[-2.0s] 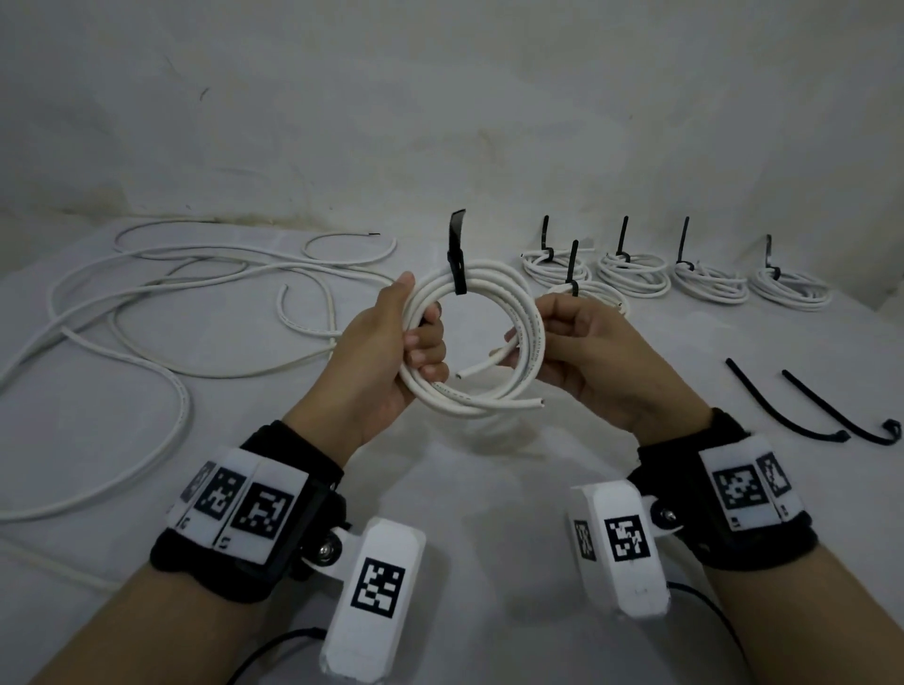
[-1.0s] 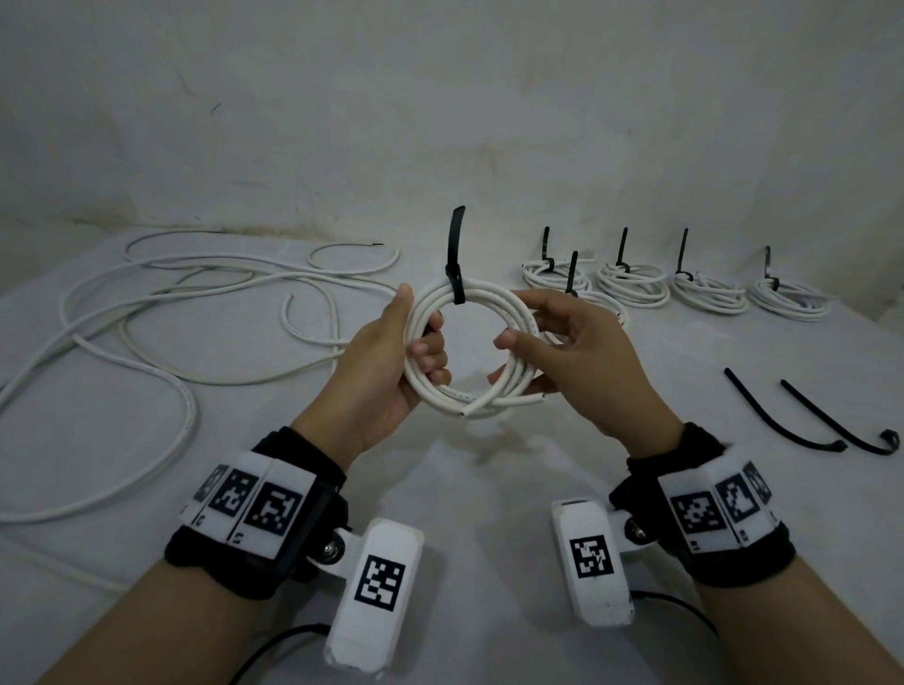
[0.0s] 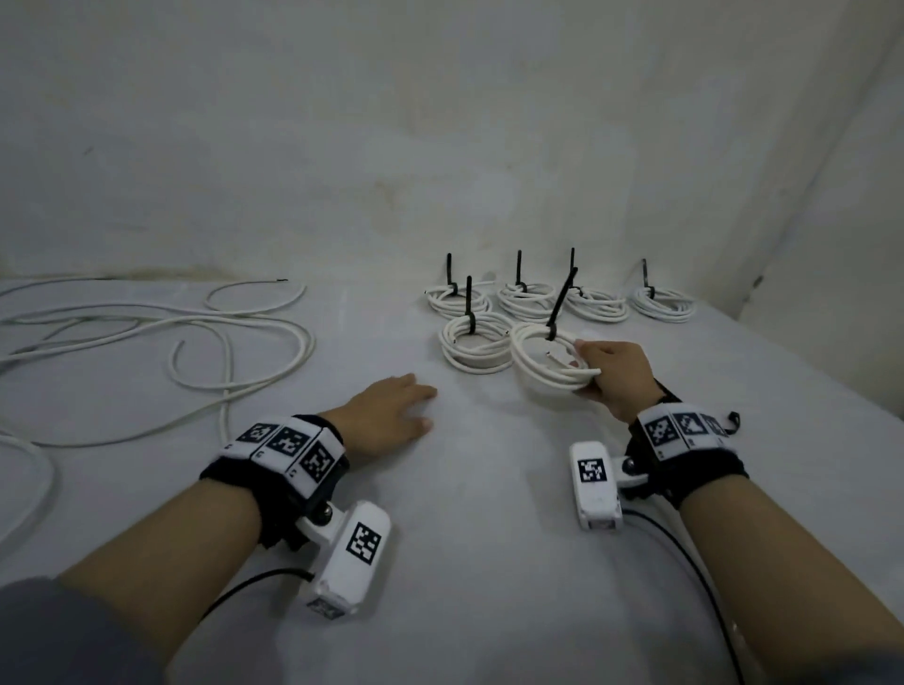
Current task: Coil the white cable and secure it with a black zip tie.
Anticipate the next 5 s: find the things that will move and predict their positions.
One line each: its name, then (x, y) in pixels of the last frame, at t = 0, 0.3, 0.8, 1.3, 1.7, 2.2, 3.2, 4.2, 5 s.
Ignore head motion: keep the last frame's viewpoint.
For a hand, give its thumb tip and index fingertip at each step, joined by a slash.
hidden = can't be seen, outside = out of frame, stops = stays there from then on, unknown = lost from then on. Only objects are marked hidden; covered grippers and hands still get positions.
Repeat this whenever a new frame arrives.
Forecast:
white cable coil with black zip tie: (551, 356) (567, 354) (554, 344) (530, 338) stops
long white cable: (155, 339) (155, 339) (155, 339) (155, 339) (146, 365) (101, 366) (276, 340) (280, 279) (277, 302)
left hand: (431, 418)/(432, 389) (432, 422)/(435, 385) (435, 422)/(438, 385) (395, 400)/(393, 383) (211, 367)/(222, 360) (207, 338)/(222, 361) (241, 254)/(215, 301) (166, 169)/(173, 192) (232, 189)/(240, 220)
right hand: (578, 342)/(568, 358) (588, 336)/(592, 360) (586, 324)/(594, 346) (471, 308)/(467, 321) (289, 376)/(282, 361) (254, 331)/(261, 333) (505, 224)/(504, 243) (413, 245)/(384, 233) (334, 314)/(307, 309)

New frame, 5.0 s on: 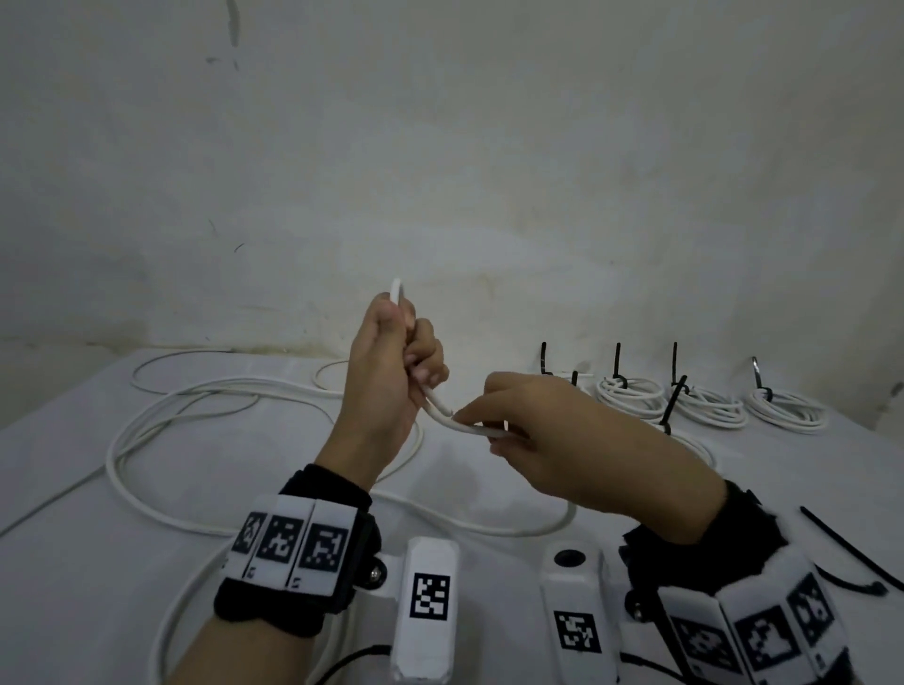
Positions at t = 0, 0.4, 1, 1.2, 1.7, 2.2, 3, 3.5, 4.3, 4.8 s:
long white cable: (424, 410) (460, 403) (511, 389) (528, 390) (523, 400) (529, 402) (403, 322) (383, 324) (499, 395) (500, 399)
left hand: (397, 301)/(407, 333) (415, 309)/(436, 348) (486, 316)/(504, 366) (494, 322)/(503, 362) (483, 322)/(494, 364) (495, 332)/(485, 377) (337, 272)/(337, 304) (324, 271)/(339, 303) (480, 318)/(481, 369) (484, 307)/(461, 362)
right hand: (484, 429)/(453, 419) (526, 391)/(509, 371) (546, 307)/(507, 307) (563, 295)/(518, 355) (525, 314)/(562, 372) (538, 303)/(580, 362) (545, 360)/(548, 356) (494, 408)/(473, 413) (496, 338)/(486, 299) (512, 317)/(521, 366)

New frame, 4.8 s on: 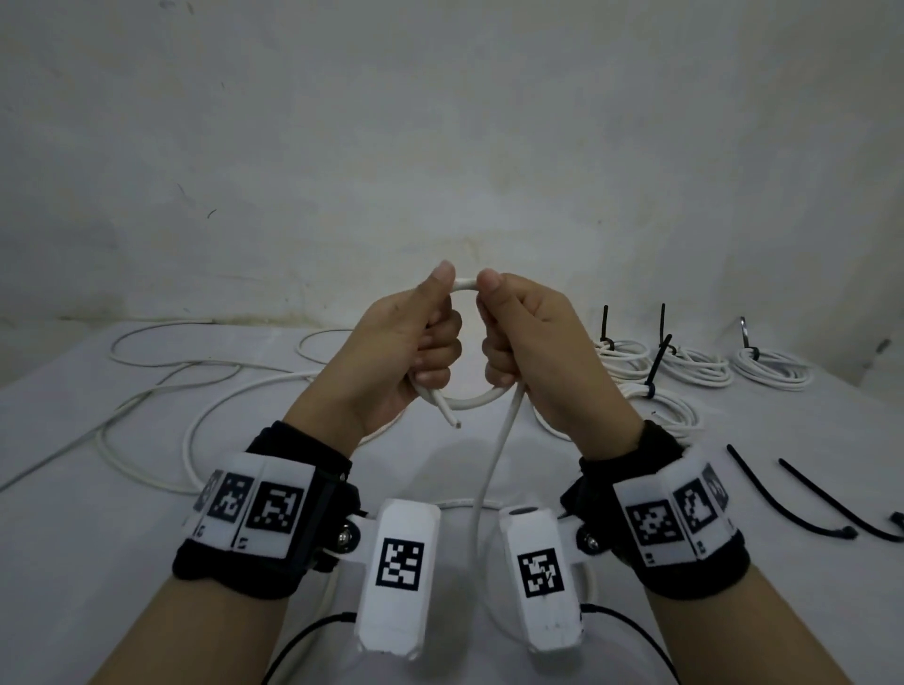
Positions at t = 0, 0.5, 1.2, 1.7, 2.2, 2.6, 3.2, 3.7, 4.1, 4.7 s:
long white cable: (466, 349) (454, 318) (302, 261) (440, 330) (469, 347) (468, 357) (494, 376) (544, 387) (551, 396) (537, 397)
left hand: (452, 257)/(429, 315) (413, 242)/(407, 288) (230, 210)/(255, 239) (421, 260)/(436, 309) (447, 253)/(433, 314) (463, 263)/(436, 312) (492, 283)/(460, 329) (543, 443)/(530, 399) (453, 449)/(460, 439) (429, 345)/(402, 346)
right hand: (482, 268)/(492, 319) (488, 273)/(459, 307) (445, 400)/(401, 378) (439, 305)/(436, 302) (468, 274)/(505, 275) (485, 280)/(500, 328) (518, 293)/(538, 348) (590, 312)/(610, 375) (599, 333)/(611, 400) (597, 340)/(596, 403)

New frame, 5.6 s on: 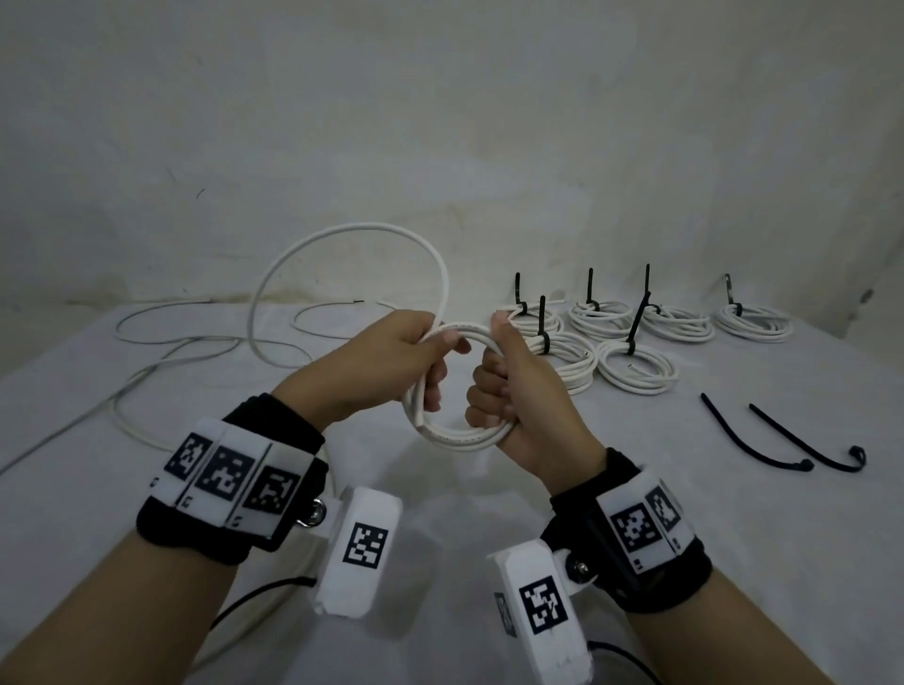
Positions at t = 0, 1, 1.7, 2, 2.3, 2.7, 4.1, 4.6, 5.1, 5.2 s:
long white cable: (458, 381) (437, 380) (404, 355) (371, 332) (318, 302) (358, 328) (470, 305) (476, 315) (455, 337) (446, 343)
left hand: (457, 325)/(465, 352) (422, 326)/(420, 353) (375, 293)/(383, 336) (320, 275)/(340, 318) (251, 258)/(280, 299) (307, 278)/(326, 317) (435, 394)/(431, 388) (409, 375)/(413, 369) (373, 338)/(387, 333) (373, 338)/(387, 328)
right hand: (495, 311)/(506, 369) (452, 367)/(462, 339) (447, 333)/(435, 316) (439, 308)/(416, 312) (360, 272)/(352, 298) (401, 307)/(371, 309) (536, 252)/(519, 322) (538, 269)/(520, 332) (512, 288)/(499, 345) (499, 293)/(492, 350)

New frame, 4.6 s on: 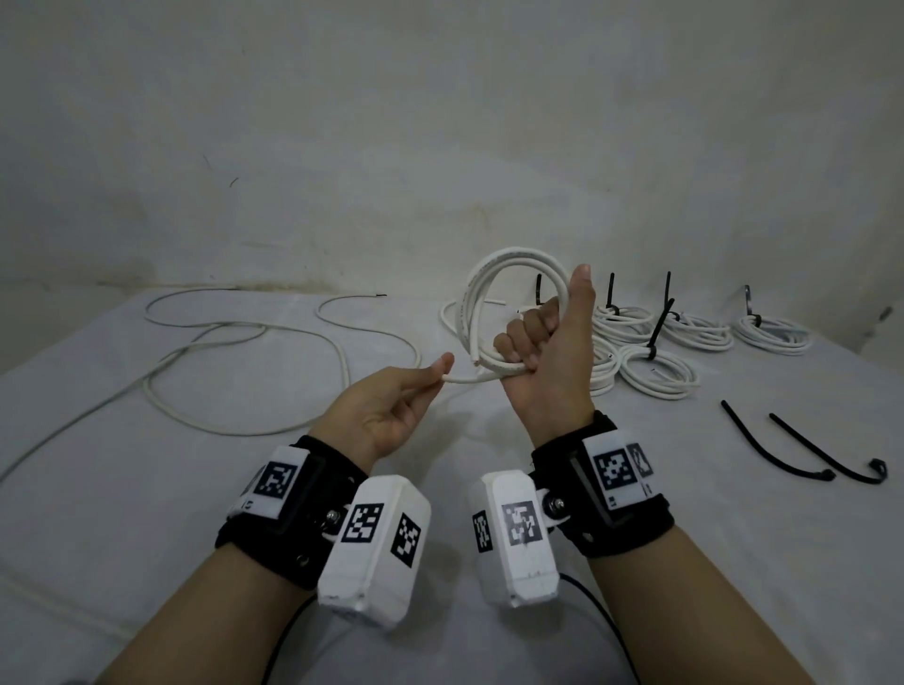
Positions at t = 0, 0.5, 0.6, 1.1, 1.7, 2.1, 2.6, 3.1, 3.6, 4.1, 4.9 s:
long white cable: (514, 312) (491, 332) (482, 338) (454, 354) (434, 369) (434, 371) (426, 341) (419, 354) (328, 306) (348, 319) (446, 401)
left hand: (443, 368)/(447, 362) (411, 329)/(424, 326) (411, 330)/(424, 320) (409, 309)/(423, 296) (419, 320)/(416, 343) (425, 319)/(416, 343) (405, 293)/(420, 315) (385, 276)/(393, 324) (257, 258)/(286, 293) (294, 268)/(324, 300) (435, 312)/(446, 365)
right hand: (579, 269)/(559, 330) (549, 287)/(536, 342) (536, 291)/(527, 347) (498, 302)/(499, 357) (451, 306)/(450, 348) (431, 350)/(446, 297) (452, 307)/(446, 283) (442, 313)/(427, 300) (466, 364)/(442, 334) (439, 379)/(408, 378) (431, 356)/(454, 353)

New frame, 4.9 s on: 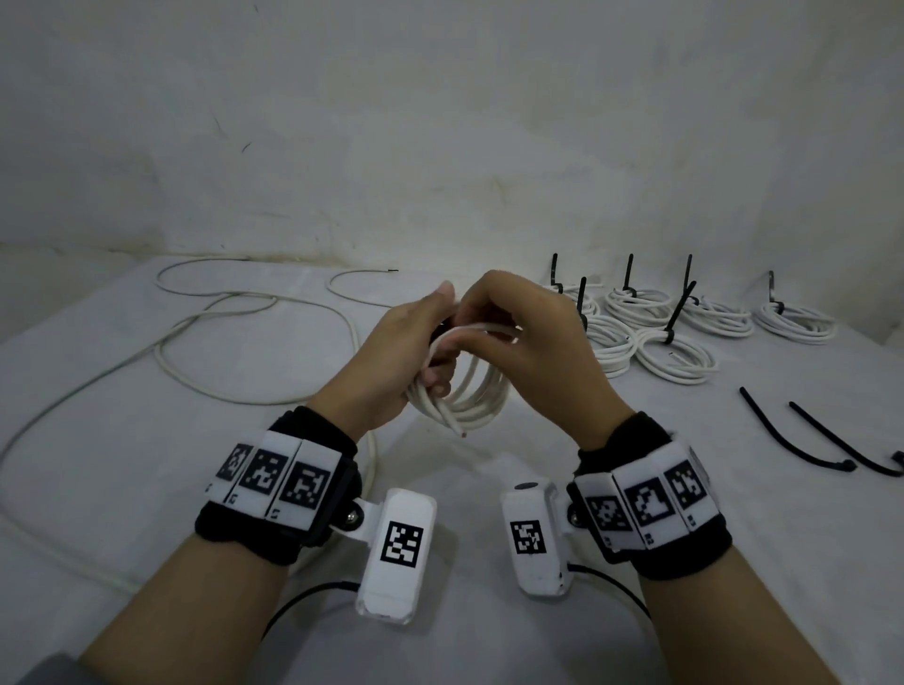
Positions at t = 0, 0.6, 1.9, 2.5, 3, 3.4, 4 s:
long white cable: (460, 374) (456, 367) (448, 347) (450, 368) (449, 358) (453, 361) (450, 366)
left hand: (452, 282)/(462, 337) (470, 293)/(436, 326) (447, 263)/(434, 310) (453, 271)/(467, 325) (447, 267)/(456, 311) (444, 273)/(461, 291) (440, 270)/(457, 291)
right hand: (448, 327)/(471, 325) (503, 300)/(520, 306) (461, 304)/(461, 265) (466, 322)/(467, 304) (470, 355)/(457, 291) (466, 322)/(468, 307) (465, 312)/(467, 305)

